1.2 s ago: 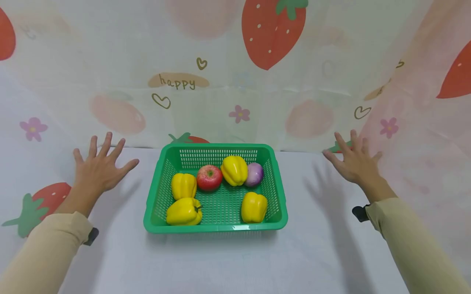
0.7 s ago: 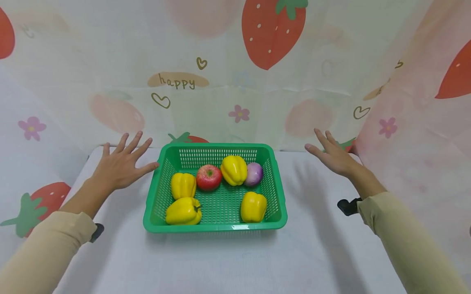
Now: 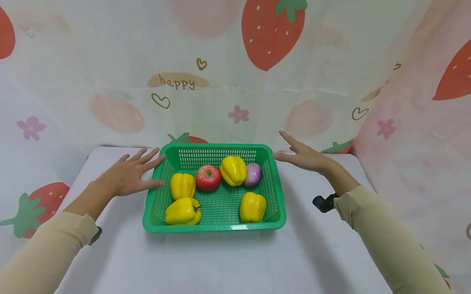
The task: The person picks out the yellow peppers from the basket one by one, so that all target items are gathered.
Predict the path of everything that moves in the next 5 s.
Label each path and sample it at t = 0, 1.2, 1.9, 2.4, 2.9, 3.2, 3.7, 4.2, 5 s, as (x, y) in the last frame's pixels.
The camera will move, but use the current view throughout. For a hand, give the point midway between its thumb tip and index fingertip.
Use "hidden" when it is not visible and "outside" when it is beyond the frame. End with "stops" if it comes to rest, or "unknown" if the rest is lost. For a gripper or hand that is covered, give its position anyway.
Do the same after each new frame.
yellow bell pepper: (233, 170) (233, 170) (233, 170) (230, 172) (230, 170) (230, 170) (233, 163) (247, 149) (292, 139)
right hand: (271, 143) (237, 160) (230, 161) (228, 165) (229, 164) (229, 164) (232, 156) (245, 143) (289, 135)

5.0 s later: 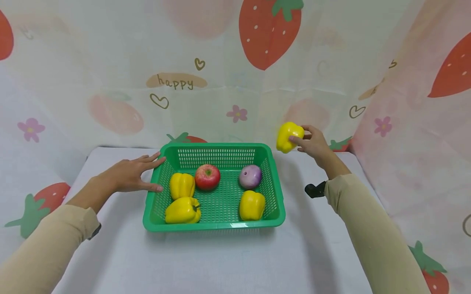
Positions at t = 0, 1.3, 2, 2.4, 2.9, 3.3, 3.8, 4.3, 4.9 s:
yellow bell pepper: (289, 137) (300, 166) stops
right hand: (287, 133) (300, 157) (288, 133) (265, 147) (251, 165) (242, 176) (239, 184) (240, 190) (240, 193)

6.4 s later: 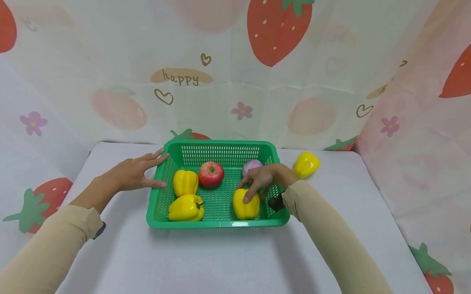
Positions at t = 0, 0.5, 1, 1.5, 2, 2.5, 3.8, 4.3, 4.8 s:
yellow bell pepper: (247, 203) (241, 187) (249, 162) (281, 144) (320, 139) (338, 151) (331, 173) stops
right hand: (237, 192) (234, 178) (244, 153) (277, 137) (315, 132) (333, 143) (332, 161) (324, 141) (285, 132)

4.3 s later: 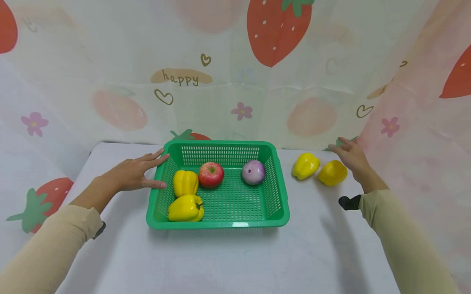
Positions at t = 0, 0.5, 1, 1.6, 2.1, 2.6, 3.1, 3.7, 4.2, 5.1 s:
yellow bell pepper: (186, 208) (186, 208) (186, 208) (186, 208) (186, 208) (186, 208) (185, 208) (185, 208) (187, 207) (209, 178)
right hand: (324, 141) (285, 132) (242, 155) (212, 177) (198, 191) (192, 198) (188, 198) (186, 200) (187, 199) (209, 171)

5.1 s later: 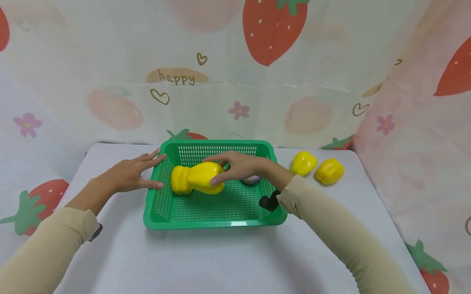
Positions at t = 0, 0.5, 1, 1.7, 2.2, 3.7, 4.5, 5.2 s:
yellow bell pepper: (206, 178) (248, 157) (300, 162) (331, 185) (334, 193) stops
right hand: (206, 171) (248, 152) (296, 156) (325, 178) (329, 185) (277, 141) (218, 154) (192, 164)

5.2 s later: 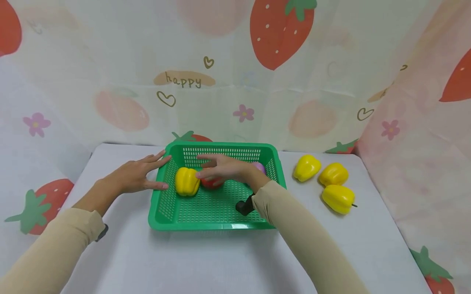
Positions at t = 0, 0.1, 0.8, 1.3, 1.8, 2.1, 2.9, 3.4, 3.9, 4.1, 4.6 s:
yellow bell pepper: (187, 181) (187, 181) (186, 181) (186, 181) (186, 182) (186, 183) (194, 177) (220, 165) (273, 155) (289, 158) (307, 173)
right hand: (197, 165) (194, 167) (186, 173) (185, 175) (186, 175) (186, 177) (193, 171) (218, 160) (268, 151) (283, 154) (302, 168)

